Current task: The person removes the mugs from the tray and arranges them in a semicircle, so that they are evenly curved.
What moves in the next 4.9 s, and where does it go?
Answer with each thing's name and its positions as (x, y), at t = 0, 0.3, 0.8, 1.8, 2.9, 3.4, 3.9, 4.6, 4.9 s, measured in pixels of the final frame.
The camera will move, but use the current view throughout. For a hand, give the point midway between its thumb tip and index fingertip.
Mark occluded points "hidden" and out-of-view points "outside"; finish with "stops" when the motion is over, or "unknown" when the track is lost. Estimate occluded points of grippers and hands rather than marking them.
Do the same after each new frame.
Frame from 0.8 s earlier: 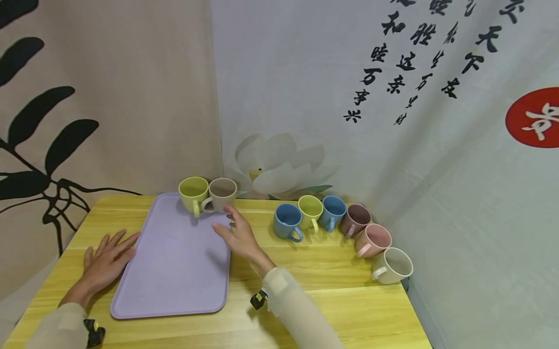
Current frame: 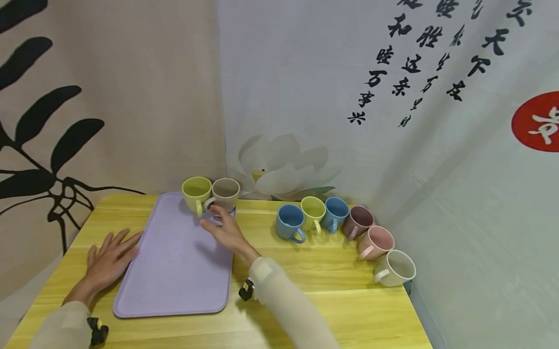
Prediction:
beige mug: (225, 194) (225, 194) (226, 194) (227, 197) (240, 212) (253, 223) (263, 232) (272, 238) (273, 239)
right hand: (201, 213) (198, 213) (196, 209) (217, 211) (243, 233) (259, 241) (272, 248) (281, 253) (283, 254)

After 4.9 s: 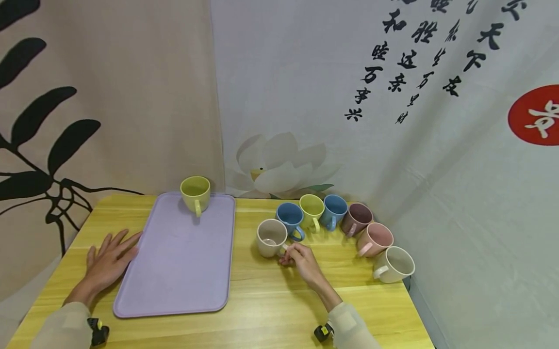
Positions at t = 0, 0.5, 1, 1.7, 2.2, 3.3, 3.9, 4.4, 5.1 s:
right hand: (282, 253) (283, 253) (288, 247) (281, 242) (257, 235) (209, 216) (204, 214) (198, 215) (188, 210)

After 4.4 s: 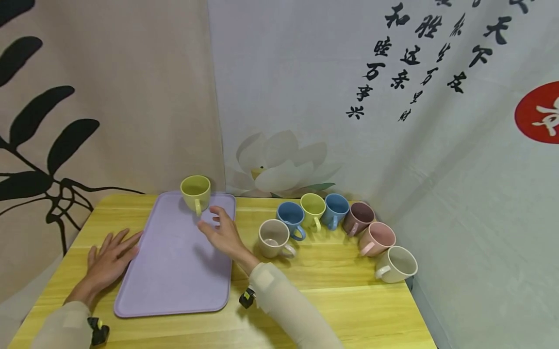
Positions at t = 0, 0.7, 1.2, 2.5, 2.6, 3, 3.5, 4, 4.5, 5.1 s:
yellow-green mug: (196, 193) (196, 193) (195, 193) (201, 213) (203, 218) (211, 233) (228, 250) (248, 257) (261, 265) (267, 266)
right hand: (199, 214) (188, 209) (188, 212) (207, 231) (211, 236) (223, 251) (243, 265) (264, 271) (279, 274) (285, 271)

